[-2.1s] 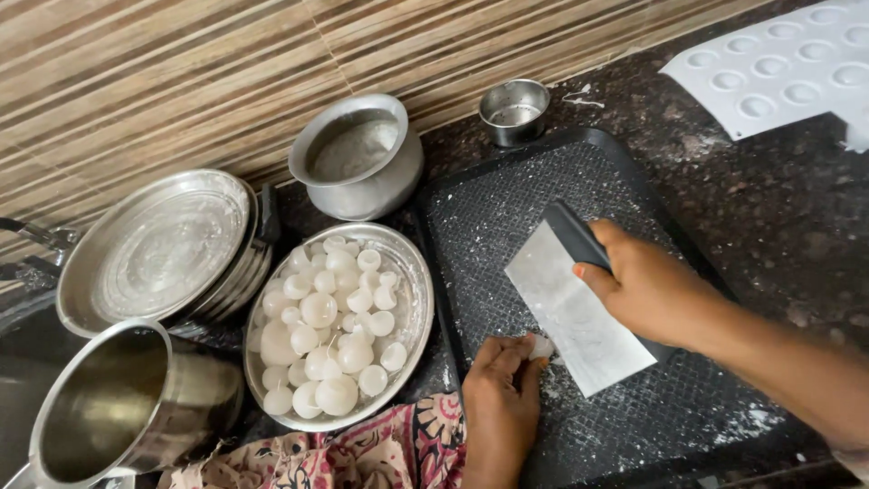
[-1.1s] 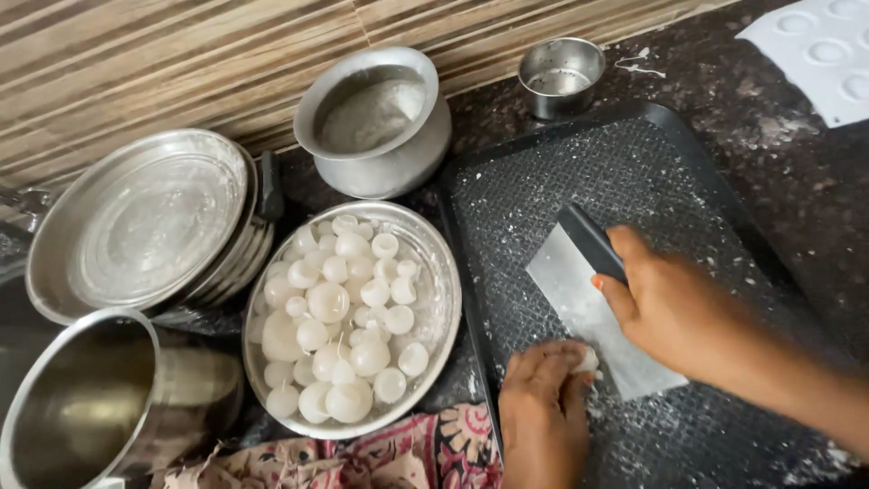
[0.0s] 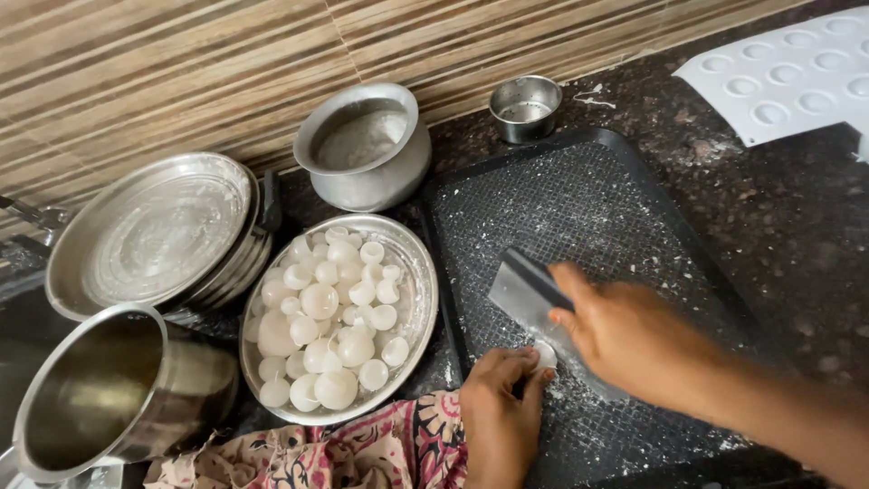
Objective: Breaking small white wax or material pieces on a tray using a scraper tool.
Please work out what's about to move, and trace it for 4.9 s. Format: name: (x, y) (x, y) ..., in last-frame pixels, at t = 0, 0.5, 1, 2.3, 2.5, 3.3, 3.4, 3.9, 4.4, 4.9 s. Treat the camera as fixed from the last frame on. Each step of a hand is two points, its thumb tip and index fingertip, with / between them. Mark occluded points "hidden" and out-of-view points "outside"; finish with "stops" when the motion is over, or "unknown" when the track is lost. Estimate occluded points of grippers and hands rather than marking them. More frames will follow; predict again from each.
metal bench scraper with dark handle: (543, 310) (546, 310) (568, 324) (569, 325) (574, 334) (570, 319) (584, 309) (579, 324) (569, 324) (525, 318)
small white wax piece: (542, 356) (540, 362) (543, 369) (538, 373) (535, 381) (544, 381) (545, 375) (541, 370) (545, 376) (545, 381)
left hand: (547, 372)/(534, 358) (546, 378)/(534, 349) (543, 381)/(537, 360) (546, 389)/(537, 359) (531, 390)/(528, 365) (544, 390)/(541, 364) (545, 390)/(543, 364) (538, 379)/(533, 363) (536, 375)/(535, 378) (541, 385)/(540, 378)
right hand: (561, 310)/(563, 279) (560, 314)/(572, 269) (572, 302)/(584, 261) (568, 293)/(578, 261) (567, 300)/(578, 266) (569, 289)/(576, 252) (581, 287)/(592, 251) (578, 296)/(593, 281) (566, 297)/(577, 274) (525, 301)/(531, 270)

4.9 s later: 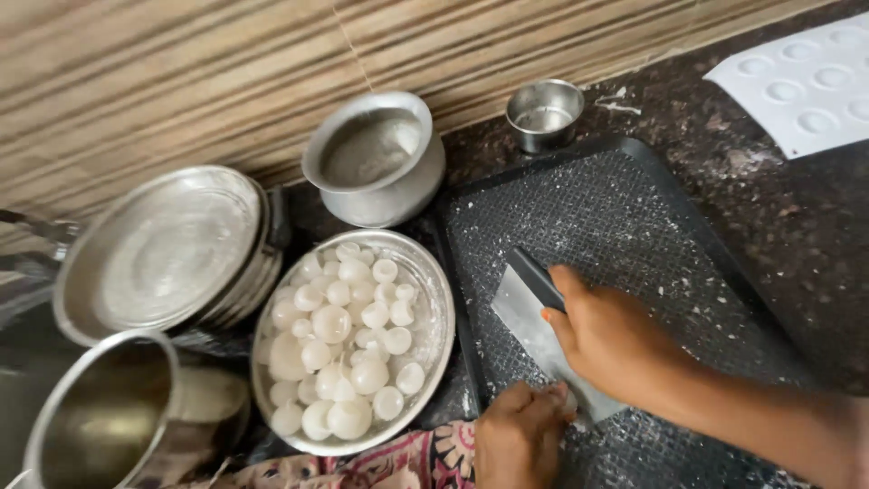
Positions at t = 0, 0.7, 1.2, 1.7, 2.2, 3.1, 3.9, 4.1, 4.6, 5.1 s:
metal bench scraper with dark handle: (546, 334) (619, 342) (579, 339) (576, 335) (580, 314) (573, 334) (593, 346) (573, 344) (571, 332) (573, 317)
small white wax piece: (568, 402) (579, 398) (568, 390) (577, 391) (570, 378) (580, 386) (574, 384) (571, 382) stops
left hand: (563, 406)/(562, 399) (582, 415)/(572, 390) (573, 406)/(562, 382) (570, 401)/(568, 385) (569, 397)/(569, 377) (573, 392)/(570, 376) (576, 397)/(566, 374) (574, 394)/(565, 373) (565, 393)/(560, 371) (562, 394)/(561, 368)
right hand: (547, 316)/(552, 282) (634, 327)/(636, 293) (584, 339)/(590, 288) (561, 315)/(569, 274) (583, 311)/(594, 268) (574, 329)/(591, 291) (598, 348)/(612, 298) (588, 352)/(602, 306) (575, 338)/(590, 298) (573, 308)/(584, 267)

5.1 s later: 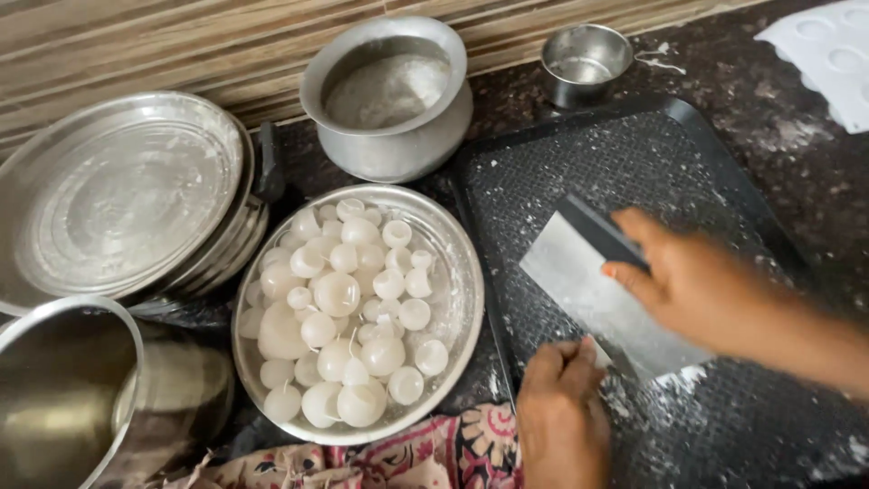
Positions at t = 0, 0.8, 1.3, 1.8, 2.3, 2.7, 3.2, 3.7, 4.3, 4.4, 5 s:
metal bench scraper with dark handle: (606, 288) (649, 327) (653, 320) (615, 307) (711, 326) (680, 350) (658, 341) (641, 333) (665, 339) (673, 339) (654, 328)
small white wax piece: (596, 353) (594, 357) (596, 352) (589, 359) (607, 381) (617, 386) (606, 372) (612, 369) stops
left hand: (591, 371)/(592, 344) (599, 374)/(585, 345) (586, 365)/(589, 355) (578, 365)/(580, 367) (612, 394)/(601, 372) (618, 400)/(611, 374) (599, 382)/(595, 373) (610, 384)/(604, 375) (610, 383)/(602, 370) (608, 381)/(601, 372) (607, 372)/(610, 373)
right hand: (609, 279)/(619, 233) (659, 309)/(680, 268) (649, 289)/(662, 265) (623, 291)/(635, 263) (715, 304)/(729, 252) (691, 328)/(710, 266) (675, 322)/(697, 278) (655, 314)/(677, 268) (677, 329)/(693, 286) (684, 326)/(702, 289) (663, 315)/(686, 275)

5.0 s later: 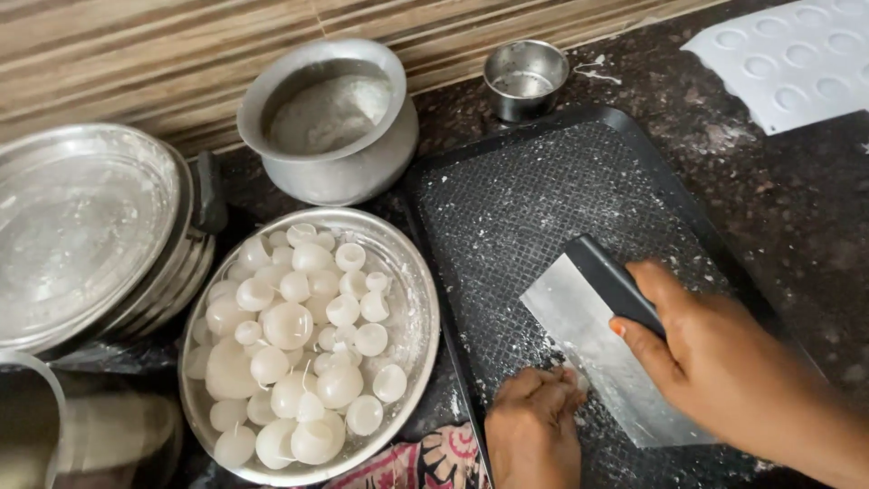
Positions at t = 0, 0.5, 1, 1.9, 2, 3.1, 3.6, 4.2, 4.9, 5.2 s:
metal bench scraper with dark handle: (608, 342) (593, 330) (702, 343) (743, 361) (736, 368) (599, 363) (601, 331) (777, 293) (651, 390) (640, 385)
small white wax piece: (578, 380) (578, 379) (574, 406) (554, 428) (554, 436) (580, 405) (576, 400) (572, 409) (590, 408) (587, 404)
left hand: (569, 388)/(571, 390) (574, 397)/(575, 392) (585, 415)/(568, 392) (553, 452)/(566, 427) (552, 450)/(557, 419) (572, 403)/(573, 403) (568, 410)/(562, 406) (573, 421)/(561, 389) (587, 419)/(582, 405) (584, 410)/(585, 404)
right hand: (616, 330)/(635, 287) (603, 311)/(614, 265) (721, 317)/(732, 280) (765, 336)/(774, 299) (754, 343)/(762, 301) (615, 365)/(621, 308) (620, 317)/(627, 267) (803, 282)/(811, 241) (657, 379)/(665, 318) (647, 370)/(658, 312)

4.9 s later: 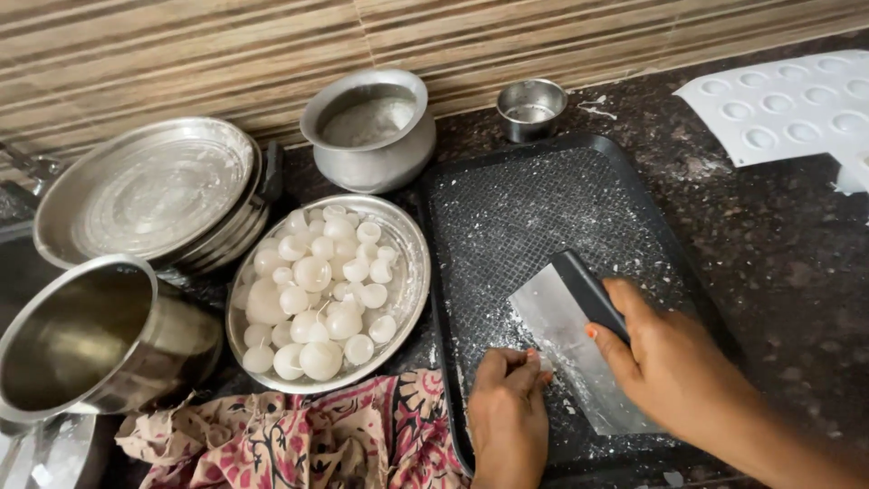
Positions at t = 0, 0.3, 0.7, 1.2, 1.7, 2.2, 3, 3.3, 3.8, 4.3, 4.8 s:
metal bench scraper with dark handle: (584, 342) (576, 339) (562, 334) (563, 323) (533, 307) (587, 306) (542, 315) (559, 321) (550, 326) (526, 306) (594, 293)
left hand: (540, 371)/(537, 360) (538, 363)/(540, 360) (533, 360)/(537, 356) (543, 361)/(544, 356) (546, 367)/(550, 359) (543, 392)/(533, 363) (538, 373)/(538, 374) (537, 375)/(537, 372) (539, 372)/(535, 366) (534, 369)/(536, 373) (541, 376)/(536, 355)
right hand: (586, 331)/(603, 290) (581, 325)/(598, 285) (577, 339)/(597, 303) (574, 319)/(596, 283) (541, 312)/(558, 283) (600, 292)/(612, 268) (549, 306)/(567, 268) (556, 303)/(572, 264) (558, 321)/(575, 282) (538, 314)/(555, 286) (595, 279)/(606, 255)

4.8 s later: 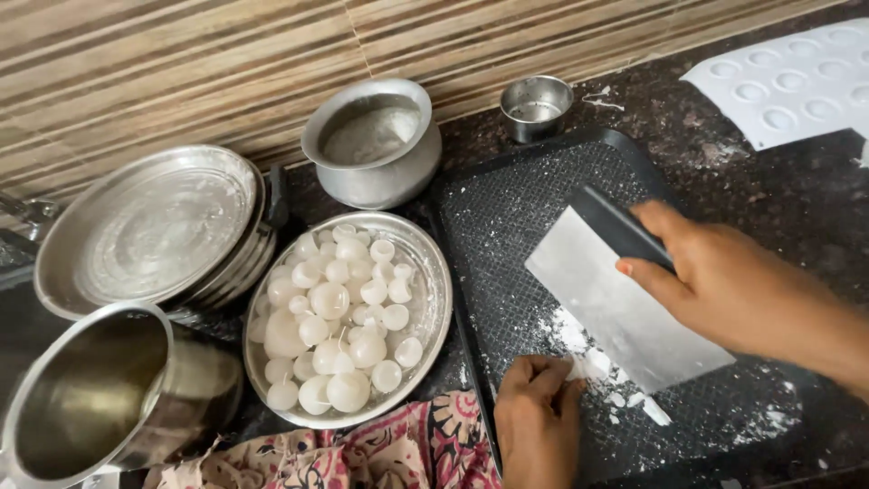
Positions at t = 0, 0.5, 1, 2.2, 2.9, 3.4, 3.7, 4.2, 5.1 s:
metal bench scraper with dark handle: (622, 291) (593, 319) (549, 316) (563, 310) (562, 314) (566, 305) (562, 312) (564, 314) (559, 305)
right hand: (623, 277)/(630, 250) (609, 322)/(615, 279) (575, 332)/(572, 296) (570, 297)/(581, 262) (566, 318)/(571, 276) (572, 303)/(577, 268) (570, 319)/(576, 278) (576, 321)/(583, 281) (563, 299)/(575, 269)

